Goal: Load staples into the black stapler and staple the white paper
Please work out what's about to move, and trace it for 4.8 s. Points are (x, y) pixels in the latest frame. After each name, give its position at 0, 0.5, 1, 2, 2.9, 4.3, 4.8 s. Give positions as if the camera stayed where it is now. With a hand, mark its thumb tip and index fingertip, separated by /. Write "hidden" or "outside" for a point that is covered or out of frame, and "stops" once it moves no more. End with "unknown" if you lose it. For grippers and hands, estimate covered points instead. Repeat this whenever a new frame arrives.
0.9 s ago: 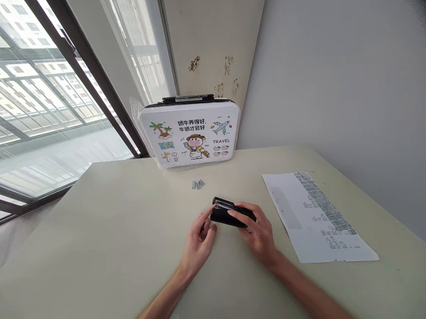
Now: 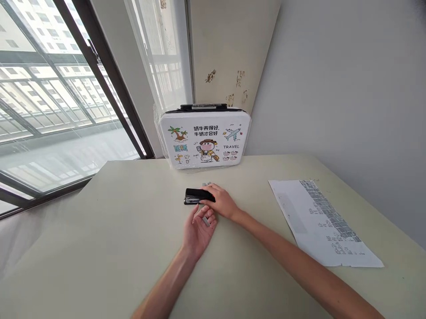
white printed paper: (318, 220) (318, 220) (318, 220) (318, 220) (318, 220) (234, 267) (232, 270)
strip of staples: (206, 221) (213, 221) (340, 208) (359, 217) stops
left hand: (201, 205)/(207, 210) (205, 205)/(218, 204) (212, 206)/(218, 206) (215, 207)/(218, 207) (214, 207)/(217, 207) (239, 241)/(250, 229) (239, 245)/(247, 231)
right hand: (203, 198)/(200, 190) (214, 225)/(214, 223) (342, 212)/(341, 212) (260, 265)/(250, 251) (297, 236)/(287, 220) (237, 243)/(231, 222) (209, 194)/(208, 188)

